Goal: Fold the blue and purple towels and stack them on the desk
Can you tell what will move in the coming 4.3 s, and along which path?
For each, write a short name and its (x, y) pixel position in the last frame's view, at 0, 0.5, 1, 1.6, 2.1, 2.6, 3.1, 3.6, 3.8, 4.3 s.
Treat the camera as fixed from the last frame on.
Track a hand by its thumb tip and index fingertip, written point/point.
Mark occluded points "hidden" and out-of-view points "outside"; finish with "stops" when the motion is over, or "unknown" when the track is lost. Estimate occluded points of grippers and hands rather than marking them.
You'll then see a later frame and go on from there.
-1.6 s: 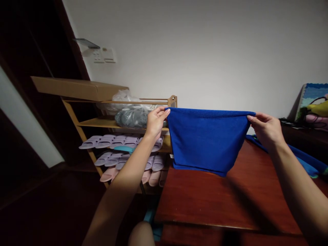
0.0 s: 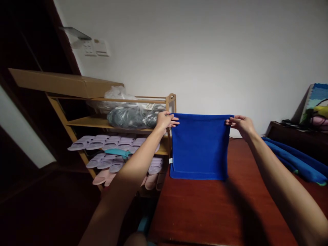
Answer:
blue towel: (200, 146) (198, 152) (198, 158) (197, 162) (203, 177) (204, 194) (205, 195) (205, 196) (206, 195) (203, 188)
left hand: (177, 114)/(172, 114) (181, 129)/(179, 125) (188, 139)/(185, 132) (191, 152)/(188, 147) (193, 164)/(189, 156) unknown
right hand: (229, 118)/(234, 119) (219, 130)/(220, 128) (207, 143)/(210, 137) unknown

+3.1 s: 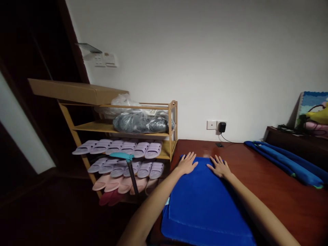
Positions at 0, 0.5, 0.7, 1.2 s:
blue towel: (205, 200) (206, 200) (206, 199) (203, 192)
left hand: (197, 164)/(195, 157) (201, 182)/(197, 168) (201, 192)/(198, 176) (197, 203)/(198, 184)
right hand: (209, 164)/(211, 158) (210, 178)/(212, 167) (211, 183)/(212, 171) (213, 200)/(211, 181)

